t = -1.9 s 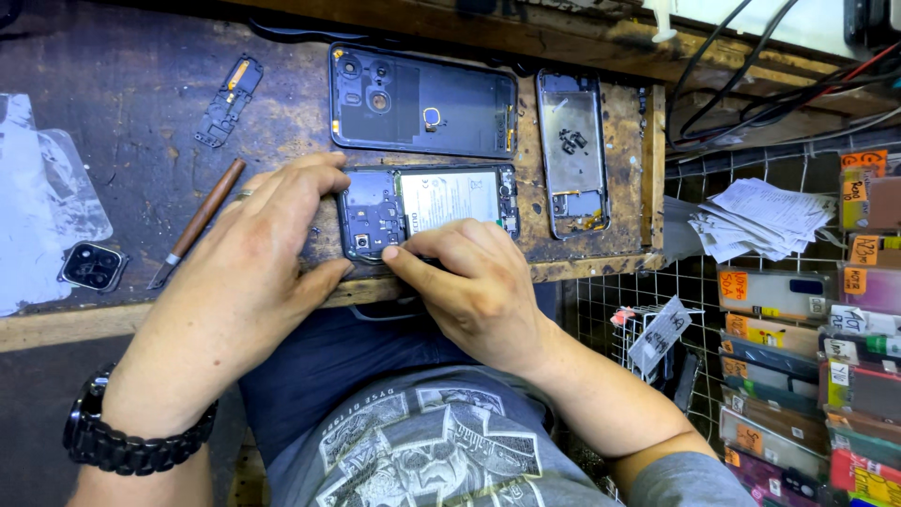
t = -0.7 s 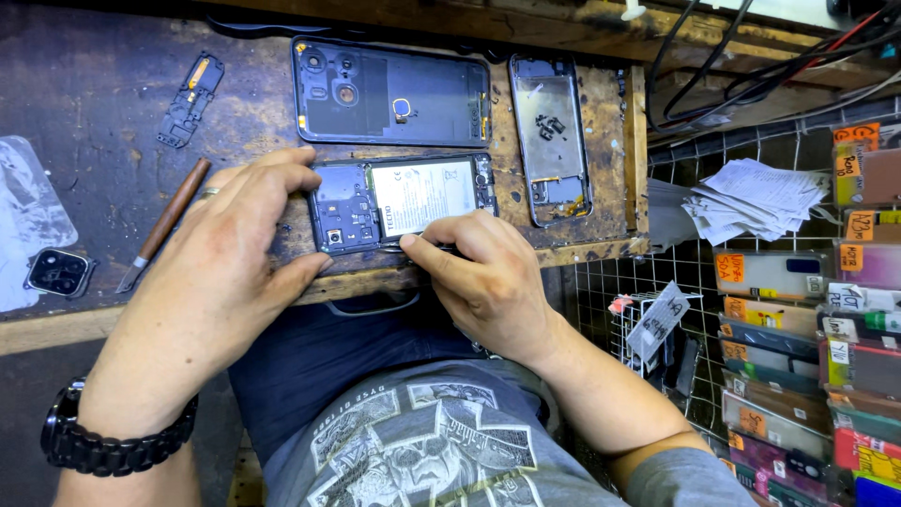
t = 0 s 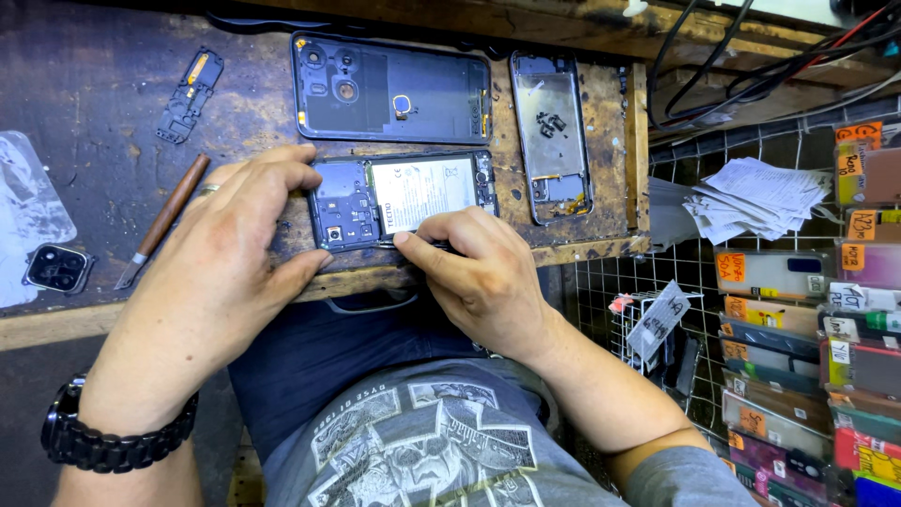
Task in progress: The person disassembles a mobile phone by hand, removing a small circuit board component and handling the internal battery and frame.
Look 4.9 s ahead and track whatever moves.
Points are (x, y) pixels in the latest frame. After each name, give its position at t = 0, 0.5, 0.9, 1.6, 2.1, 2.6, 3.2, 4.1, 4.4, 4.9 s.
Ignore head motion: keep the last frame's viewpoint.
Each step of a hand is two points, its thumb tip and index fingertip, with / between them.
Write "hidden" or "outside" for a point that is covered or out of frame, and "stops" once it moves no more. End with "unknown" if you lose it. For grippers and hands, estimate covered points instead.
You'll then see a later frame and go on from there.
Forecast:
black curved tweezers: (398, 245) (396, 244) (367, 196) (330, 181) (335, 182) (337, 178) (340, 176) (345, 170) stops
left hand: (325, 256)/(311, 178) (323, 257)/(309, 178) (327, 264)/(296, 162) (324, 258)/(295, 182) (325, 259)/(299, 187) (325, 258)/(299, 188) (326, 257)/(306, 186) (329, 259)/(305, 207) (330, 260)/(308, 184) (331, 261)/(311, 191)
right hand: (430, 265)/(398, 238) (429, 265)/(397, 235) (404, 212)/(376, 188) (369, 197)/(336, 174) (370, 197)/(342, 174) (370, 195)/(344, 173) (372, 194)/(347, 169) (374, 187)/(350, 157) stops

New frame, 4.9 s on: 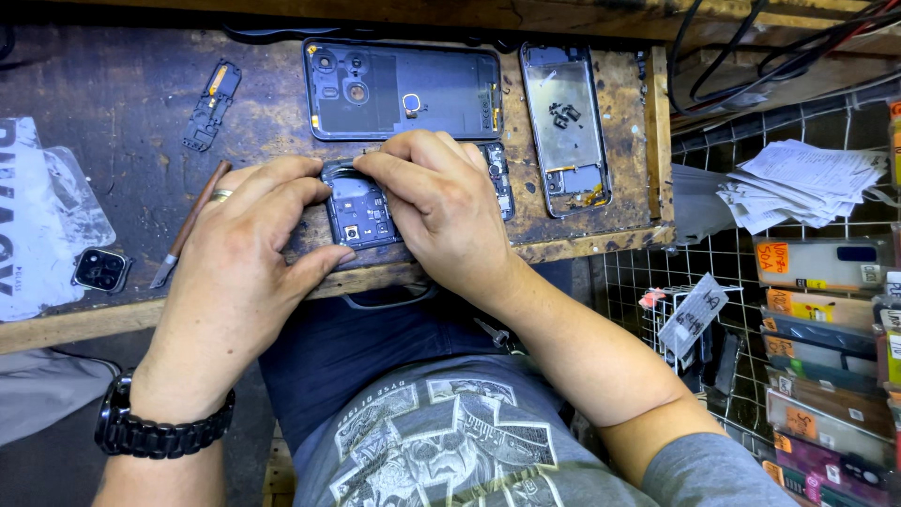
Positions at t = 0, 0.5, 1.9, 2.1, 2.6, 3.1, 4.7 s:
black curved tweezers: (352, 170) (353, 175) (339, 182) (340, 180) (339, 182) (341, 179) (347, 189)
left hand: (343, 259)/(321, 193) (344, 259)/(317, 210) (341, 251)/(283, 180) (340, 250)/(285, 180) (341, 251)/(287, 181) (341, 251)/(287, 181) outside
right hand: (380, 184)/(360, 161) (381, 190)/(359, 165) (376, 197)/(345, 174) (377, 196)/(345, 173) (373, 196)/(346, 175) (373, 191)/(345, 173) (380, 204)/(353, 183)

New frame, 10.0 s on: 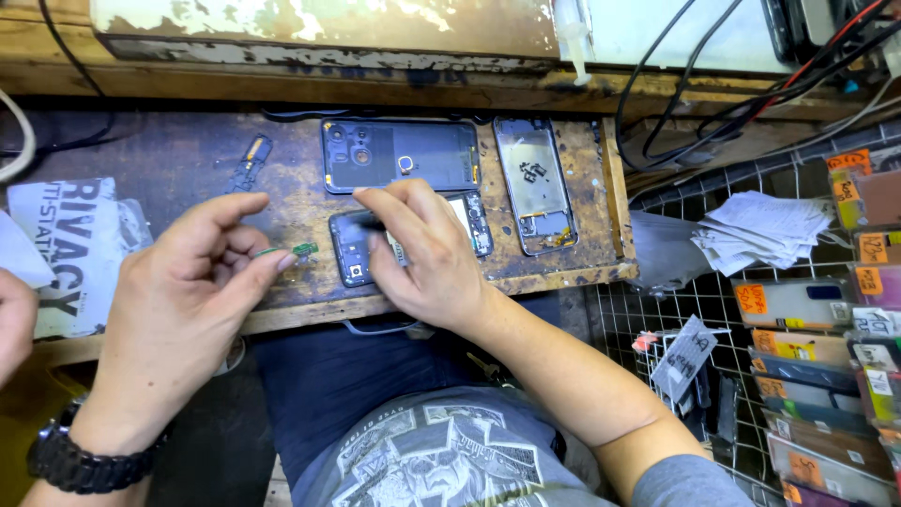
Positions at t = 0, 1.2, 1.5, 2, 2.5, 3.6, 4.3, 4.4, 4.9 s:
black curved tweezers: (380, 230) (391, 266) (399, 274) (472, 240) (519, 209) (562, 230) (573, 235) (587, 234) (564, 228)
small green circuit board: (293, 251) hidden hidden hidden (449, 206) (486, 226) (488, 223) (519, 213) (517, 207)
left hand: (281, 264)/(263, 207) outside outside/(29, 278) outside (158, 279)/(129, 249) (466, 229)/(468, 243) (471, 217)/(459, 222) (463, 242)/(450, 210) (446, 273)/(447, 216)
right hand: (373, 242)/(355, 199) (370, 262)/(364, 248) (381, 268)/(374, 255) (453, 232)/(447, 215) (471, 205)/(462, 191) (499, 232)/(491, 204) (510, 236)/(508, 221) (536, 227)/(535, 214) (522, 221)/(528, 221)

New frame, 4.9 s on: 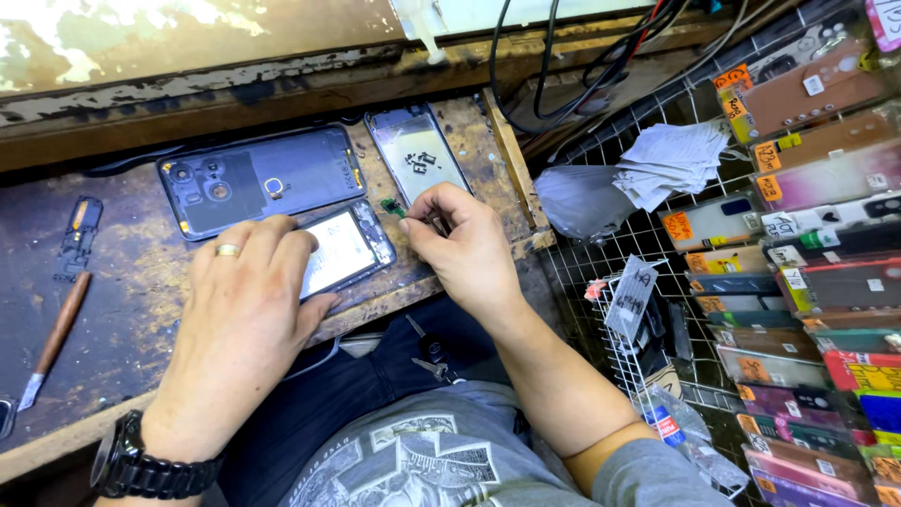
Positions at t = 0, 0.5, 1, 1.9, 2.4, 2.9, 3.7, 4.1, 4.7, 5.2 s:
opened phone body with white battery: (310, 261) (310, 261) (310, 261) (310, 261) (310, 261) (310, 261) (317, 253) (341, 244) (378, 351) (382, 386)
black curved tweezers: (439, 224) (434, 220) (432, 216) (488, 177) (486, 190) stops
small green circuit board: (396, 210) (385, 216) (377, 224) (346, 247) (357, 257) (418, 208) (369, 186) (360, 175) (351, 278) (352, 319)
left hand: (329, 304)/(308, 244) (327, 307)/(296, 251) (343, 255)/(328, 226) (330, 229)/(325, 232) (346, 247)/(347, 249) (331, 307)/(315, 244) (357, 288)/(320, 193) (381, 275)/(311, 185) (331, 281)/(331, 259) (332, 325)/(337, 314)
right hand: (405, 223)/(412, 221) (396, 224)/(403, 229) (395, 232)/(392, 222) (480, 184)/(491, 162) (360, 270)/(348, 230) (419, 213)/(415, 191) (381, 189)/(379, 180) (383, 190)/(372, 163) (371, 273)/(351, 260) (373, 321)/(362, 307)

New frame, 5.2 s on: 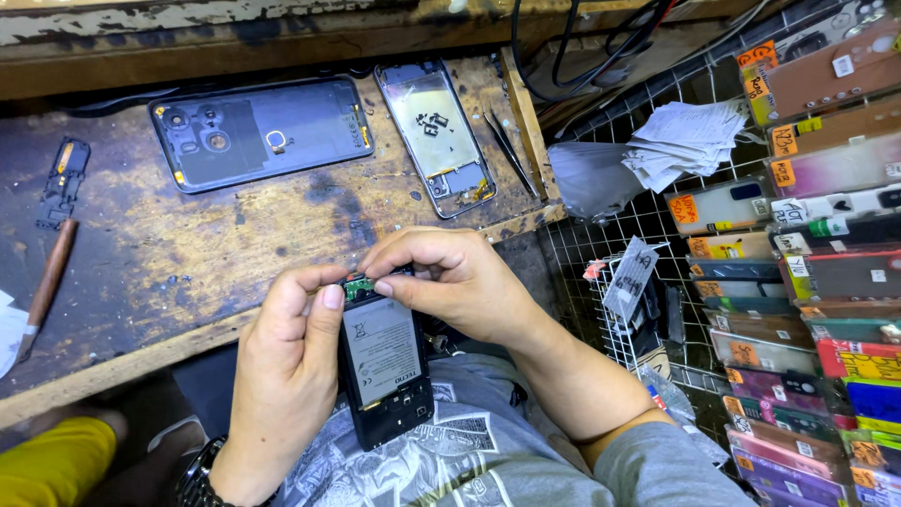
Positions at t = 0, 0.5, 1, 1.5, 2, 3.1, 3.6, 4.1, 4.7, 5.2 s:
left hand: (338, 292)/(343, 281) (336, 301)/(344, 290) (336, 301)/(342, 290) (337, 309)/(346, 288) (343, 304)/(343, 283) (334, 305)/(337, 288) (335, 303)/(338, 284) (336, 311)/(342, 289) (342, 317)/(342, 286) (331, 310)/(335, 286)
right hand: (382, 291)/(370, 275) (379, 289)/(372, 276) (364, 306)/(348, 274) (355, 307)/(348, 272) (373, 289)/(361, 248) (457, 418)/(419, 394) outside/(447, 471) (361, 317)/(344, 271) (355, 306)/(343, 277) (364, 317)/(348, 297)

